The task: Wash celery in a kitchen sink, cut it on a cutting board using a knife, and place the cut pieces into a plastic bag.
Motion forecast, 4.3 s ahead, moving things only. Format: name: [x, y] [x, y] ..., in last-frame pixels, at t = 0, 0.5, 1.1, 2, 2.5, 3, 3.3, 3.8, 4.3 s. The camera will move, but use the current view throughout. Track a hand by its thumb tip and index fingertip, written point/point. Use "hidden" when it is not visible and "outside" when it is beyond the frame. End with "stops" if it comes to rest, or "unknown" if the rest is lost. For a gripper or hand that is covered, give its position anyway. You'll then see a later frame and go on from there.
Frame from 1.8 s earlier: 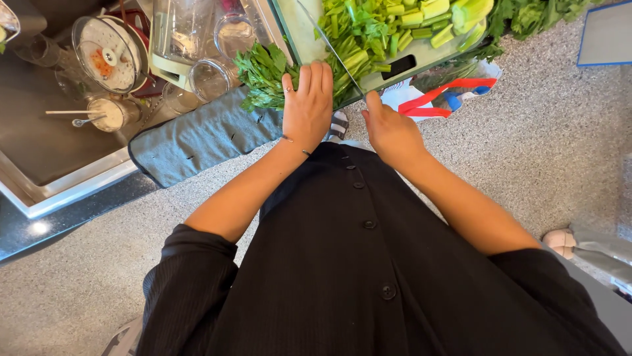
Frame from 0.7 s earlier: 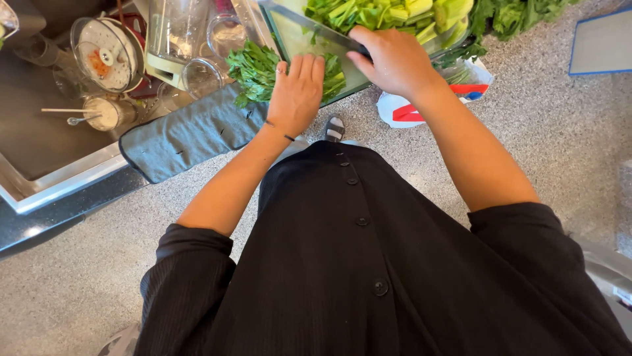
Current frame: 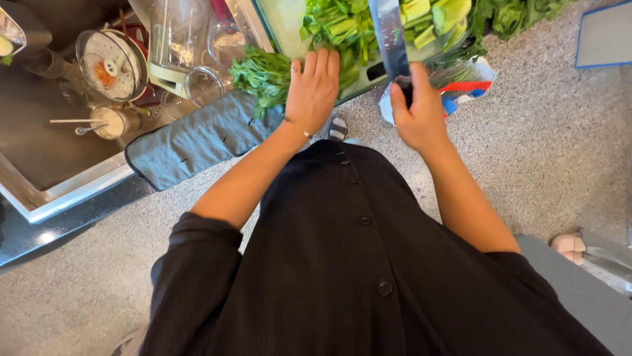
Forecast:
kitchen knife with black handle: [392, 44] [339, 54] [326, 68] [333, 45] [328, 23] [364, 40] [347, 68] [339, 67] [329, 51]
bunch of leafy celery tops: [284, 76] [285, 75] [281, 74] [287, 80] [299, 81] stops
chopped celery pieces: [370, 20] [370, 20] [370, 20] [379, 23] [390, 16] [395, 19] stops
left hand: [326, 77]/[328, 54] [334, 105]/[310, 49] [314, 93]/[308, 69] [294, 95]/[299, 74] [316, 91]/[327, 70] [346, 89]/[328, 45] [324, 86]/[316, 62] [323, 85]/[318, 64] [322, 97]/[318, 65]
right hand: [388, 87]/[396, 72] [355, 108]/[362, 89] [346, 120]/[353, 108] [343, 76]/[351, 62] [347, 45]/[353, 32] [369, 66]/[378, 54] [373, 116]/[380, 105] [362, 116]/[371, 104] [357, 92]/[366, 83]

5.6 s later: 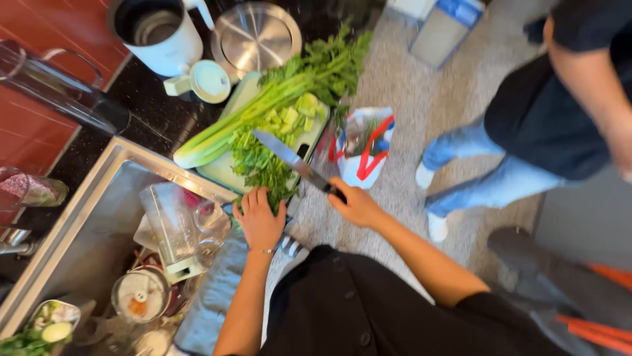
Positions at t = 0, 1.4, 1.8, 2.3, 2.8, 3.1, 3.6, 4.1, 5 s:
kitchen knife with black handle: [296, 163] [270, 158] [273, 192] [273, 184] [272, 183] [268, 178] [257, 165] [265, 160] [269, 178]
bunch of leafy celery tops: [269, 190] [269, 189] [265, 206] [270, 193] [271, 192] [271, 192] [274, 189] [277, 189] [273, 195]
left hand: [284, 202]/[267, 189] [272, 204]/[261, 188] [271, 203]/[259, 199] [269, 196]/[261, 193] [273, 194]/[266, 193] [275, 198]/[265, 193] [273, 199]/[267, 193] [277, 198]/[268, 191] [277, 205]/[263, 196]
right hand: [330, 200]/[330, 189] [311, 188]/[307, 175] [307, 205]/[302, 194] [309, 209]/[301, 196] [302, 202]/[296, 192] [303, 195]/[295, 181] [297, 172]/[287, 163] [298, 174]/[293, 166] [308, 199]/[303, 186]

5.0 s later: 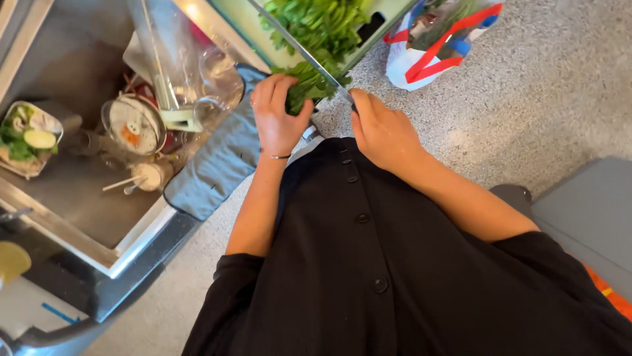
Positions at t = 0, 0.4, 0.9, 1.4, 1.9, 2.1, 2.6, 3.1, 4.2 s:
kitchen knife with black handle: [311, 61] [301, 68] [291, 48] [320, 21] outside outside [308, 6] [201, 89] outside
bunch of leafy celery tops: [306, 84] [301, 80] [310, 76] [308, 71] [299, 34] stops
left hand: [308, 101]/[294, 84] [303, 93]/[292, 75] [312, 91]/[303, 80] [307, 88]/[298, 76] [272, 54]/[251, 25] [264, 46]/[256, 36] [255, 63]/[240, 49] [240, 145]/[232, 141] [309, 49]/[293, 20]
right hand: [353, 115]/[354, 94] [343, 115]/[344, 98] [336, 84]/[338, 66] [336, 46]/[332, 38] [354, 20]/[357, 0] [322, 12]/outside outside [284, 87]/[278, 66] outside

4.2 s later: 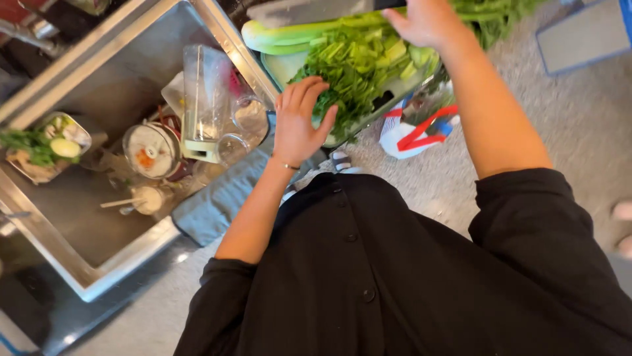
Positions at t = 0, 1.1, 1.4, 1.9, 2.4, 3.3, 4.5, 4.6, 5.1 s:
kitchen knife with black handle: [331, 10] outside stops
left hand: [334, 108]/[326, 86] [196, 257]/[156, 254] outside outside outside outside outside outside outside
right hand: [387, 12]/[406, 4] [219, 228]/[206, 228] outside outside outside outside outside outside outside

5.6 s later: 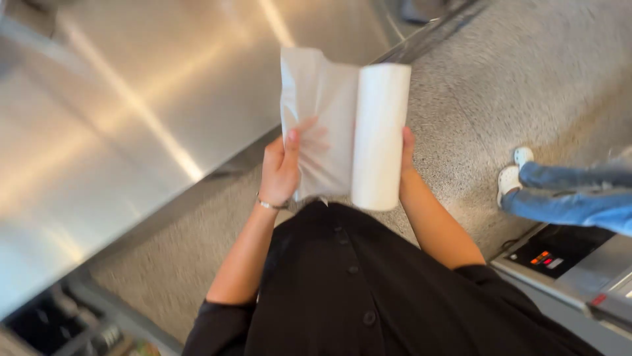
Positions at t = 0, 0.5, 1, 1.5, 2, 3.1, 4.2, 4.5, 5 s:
white roll of plastic bags: [380, 136] [464, 141] [565, 85] outside outside outside outside outside outside
translucent plastic bag: [318, 124] [495, 62] outside outside outside outside outside outside outside
left hand: [291, 136]/[312, 125] [514, 22]/[518, 37] outside outside outside outside outside outside outside
right hand: [401, 130]/[371, 127] [493, 134]/[464, 128] [578, 81]/[558, 86] outside outside outside outside outside outside

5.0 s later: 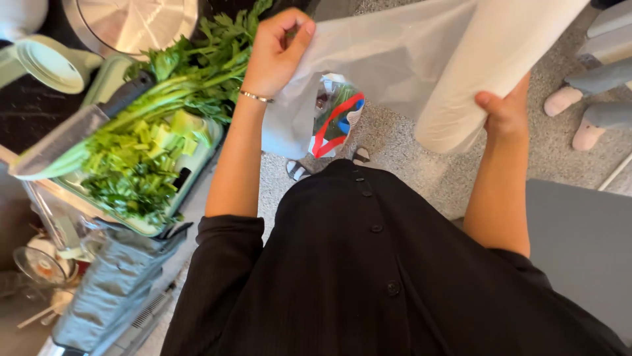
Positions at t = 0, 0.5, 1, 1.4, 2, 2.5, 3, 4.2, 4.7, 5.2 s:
white roll of plastic bags: [494, 61] [470, 47] outside outside hidden hidden hidden hidden hidden hidden
translucent plastic bag: [316, 84] [314, 97] [242, 103] [325, 118] [297, 119] [288, 161] [350, 165] [317, 204] [258, 242] [236, 221]
left hand: [312, 24]/[309, 36] [330, 30]/[330, 27] [187, 106]/[183, 94] [297, 100]/[293, 96] [253, 139]/[253, 131] [219, 167]/[216, 152] [364, 232]/[331, 199] [298, 213]/[300, 208] [237, 237]/[240, 239] [218, 215]/[227, 218]
right hand: [479, 88]/[502, 40] [430, 77]/[495, 27] [445, 15]/outside outside outside [364, 162]/[361, 159] [368, 153]/[361, 145] [330, 230]/[331, 222] [273, 233]/[262, 230] [217, 130]/[218, 109]

